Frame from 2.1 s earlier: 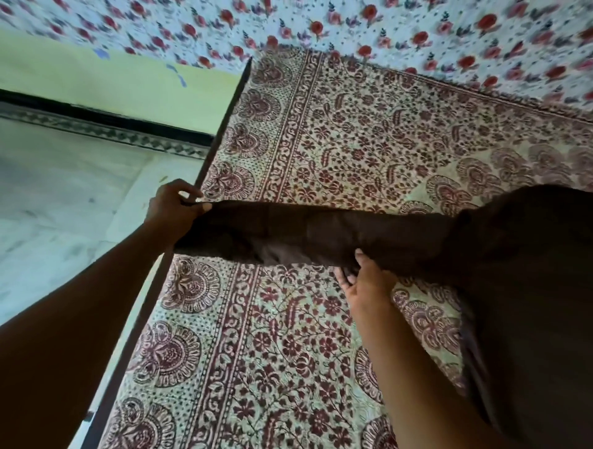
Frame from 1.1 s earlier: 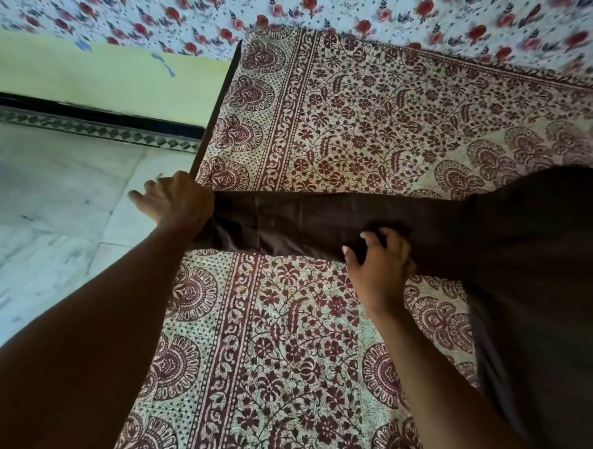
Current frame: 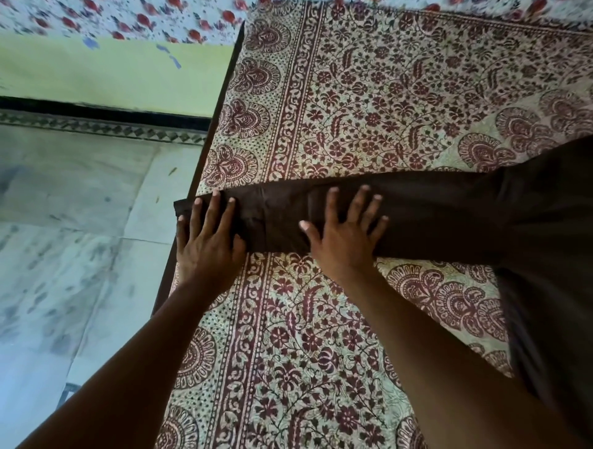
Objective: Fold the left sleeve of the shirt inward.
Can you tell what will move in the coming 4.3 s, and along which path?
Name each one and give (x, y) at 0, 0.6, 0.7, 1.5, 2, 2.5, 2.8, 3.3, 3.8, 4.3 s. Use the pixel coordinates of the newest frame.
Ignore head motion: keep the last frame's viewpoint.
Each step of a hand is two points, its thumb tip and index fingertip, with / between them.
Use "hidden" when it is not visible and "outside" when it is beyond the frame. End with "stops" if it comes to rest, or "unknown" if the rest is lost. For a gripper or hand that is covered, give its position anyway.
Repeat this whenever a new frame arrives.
dark brown long-sleeved shirt: (551, 264) outside outside outside outside outside outside outside outside outside
left hand: (240, 235)/(229, 200) (404, 230)/(402, 200) (434, 223)/(435, 194) (508, 171)/(511, 156) (521, 340)/(534, 280) outside outside outside outside outside
right hand: (306, 223)/(334, 192) (414, 254)/(414, 222) (429, 268)/(416, 239) (530, 310)/(547, 281) (522, 405)/(533, 361) outside outside outside outside outside

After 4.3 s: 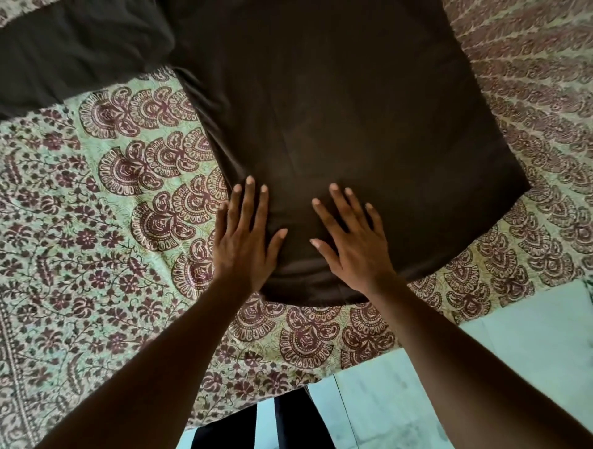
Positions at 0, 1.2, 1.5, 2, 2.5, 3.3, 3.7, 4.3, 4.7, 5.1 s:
dark brown long-sleeved shirt: (329, 106) (317, 78) (318, 74) (325, 73) (329, 76) (329, 78) (328, 84) (330, 87) (336, 89) (347, 87)
left hand: (280, 230)/(258, 191) (266, 276)/(238, 228) (247, 234)/(246, 225) (255, 192)/(215, 127) (265, 161)/(228, 119) (361, 199)/(344, 156) (344, 140)/(323, 106) (368, 214)/(346, 169) (367, 232)/(356, 191) (345, 253)/(311, 214)
right hand: (318, 237)/(323, 200) (273, 136)/(292, 107) (266, 126)/(280, 94) (267, 93)/(281, 63) (290, 80)/(301, 47) (385, 116)/(401, 83) (428, 130)/(440, 99) (452, 104)/(470, 76) (457, 182)/(484, 150) (487, 203)/(525, 177)

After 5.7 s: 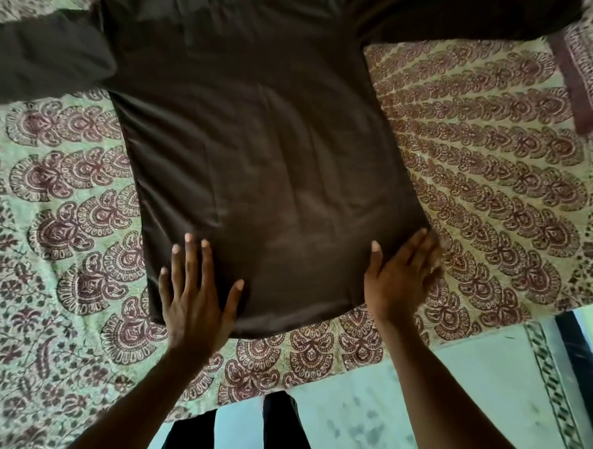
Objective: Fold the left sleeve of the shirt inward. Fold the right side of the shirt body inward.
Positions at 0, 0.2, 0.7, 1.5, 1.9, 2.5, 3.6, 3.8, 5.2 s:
dark brown long-sleeved shirt: (259, 125) (258, 133) (258, 133) (258, 133) (258, 133) (258, 133) (258, 133) (140, 63) (261, 142)
left hand: (237, 280)/(200, 244) (231, 278)/(202, 241) (269, 305)/(255, 258) (252, 324)/(235, 271) (220, 297)/(208, 255) (204, 283)/(180, 243) outside outside (135, 64)/(134, 52)
right hand: (378, 243)/(423, 234) (347, 248)/(385, 223) (297, 296)/(303, 253) (388, 269)/(401, 227) (379, 267)/(402, 228) (271, 269)/(284, 229) outside outside outside

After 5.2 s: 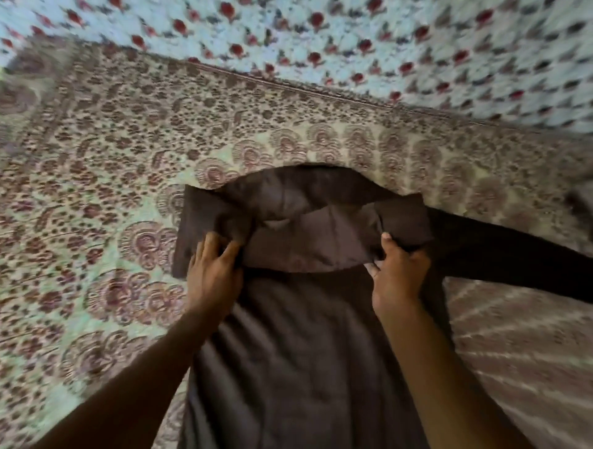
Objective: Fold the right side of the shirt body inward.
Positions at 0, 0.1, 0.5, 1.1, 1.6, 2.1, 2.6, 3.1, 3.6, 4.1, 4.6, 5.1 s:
dark brown long-sleeved shirt: (310, 305) (308, 306) (313, 295) (312, 299) (331, 307) (342, 311) (356, 317) (353, 313) stops
left hand: (234, 271)/(235, 250) (277, 261)/(274, 242) (363, 257)/(360, 231) (368, 264)/(369, 247) (296, 325)/(283, 297) (282, 338)/(281, 318) (269, 369)/(274, 361) outside outside outside outside outside
right hand: (383, 235)/(395, 232) (410, 231)/(422, 229) (483, 230)/(493, 240) (400, 251)/(432, 255) (396, 260)/(430, 260) (380, 259)/(417, 247) (280, 437)/(294, 434) outside outside outside outside outside/(300, 424)

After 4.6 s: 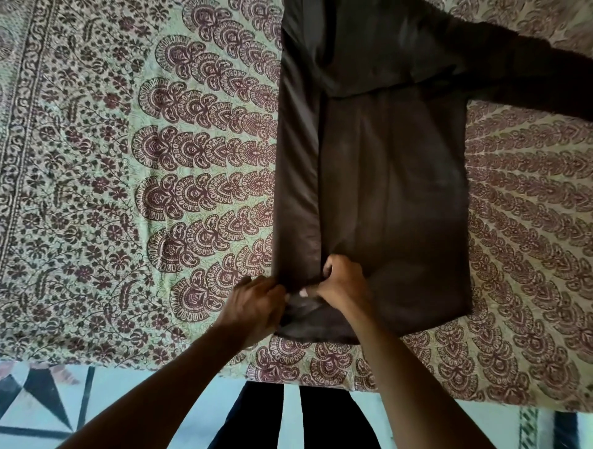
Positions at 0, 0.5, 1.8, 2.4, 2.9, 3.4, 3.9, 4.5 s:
dark brown long-sleeved shirt: (372, 153) (372, 149) (369, 118) (372, 97) (372, 114) (383, 119) (373, 136) (375, 138)
left hand: (281, 299)/(277, 299) (292, 306)/(287, 233) (295, 121)/(289, 76) (298, 117)/(294, 62) (299, 139)/(302, 53) (357, 47)/(352, 49) (353, 121)/(351, 116) (341, 129)/(344, 118)
right hand: (300, 290)/(324, 278) (313, 222)/(315, 199) (341, 40)/outside (355, 6)/outside (441, 63)/(443, 35) (417, 95)/(414, 70) (402, 133)/(396, 100) (424, 168)/(419, 164)

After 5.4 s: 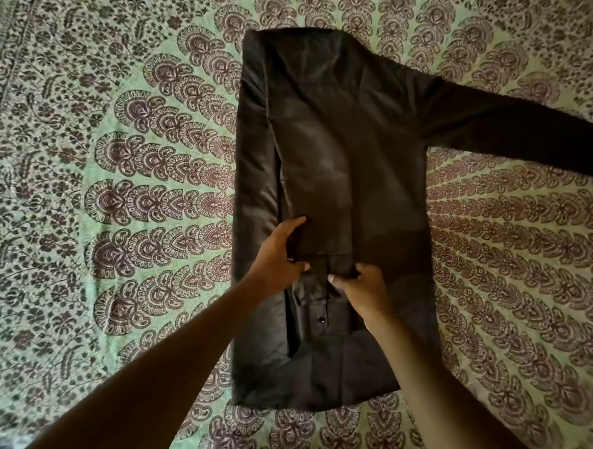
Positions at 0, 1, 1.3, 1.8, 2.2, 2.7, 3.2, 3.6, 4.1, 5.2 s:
dark brown long-sleeved shirt: (334, 199) (331, 197) (333, 194) (335, 197) (335, 192) (335, 190) (334, 176) (327, 186) (327, 195) (348, 167)
left hand: (307, 268)/(304, 221) (272, 296)/(265, 261) (263, 272)/(258, 249) (280, 116)/(277, 94) (269, 107)/(272, 85) (263, 83)/(263, 53) (280, 125)/(289, 114) (267, 210)/(273, 164) (269, 258)/(277, 201) (464, 216)/(472, 163)
right hand: (324, 278)/(332, 276) (309, 308)/(322, 314) (305, 293)/(328, 306) (322, 163)/(332, 148) (330, 171)/(336, 148) (285, 187)/(294, 169) (284, 188)/(295, 170) (286, 236)/(293, 213) (288, 305)/(293, 264) (513, 216)/(516, 213)

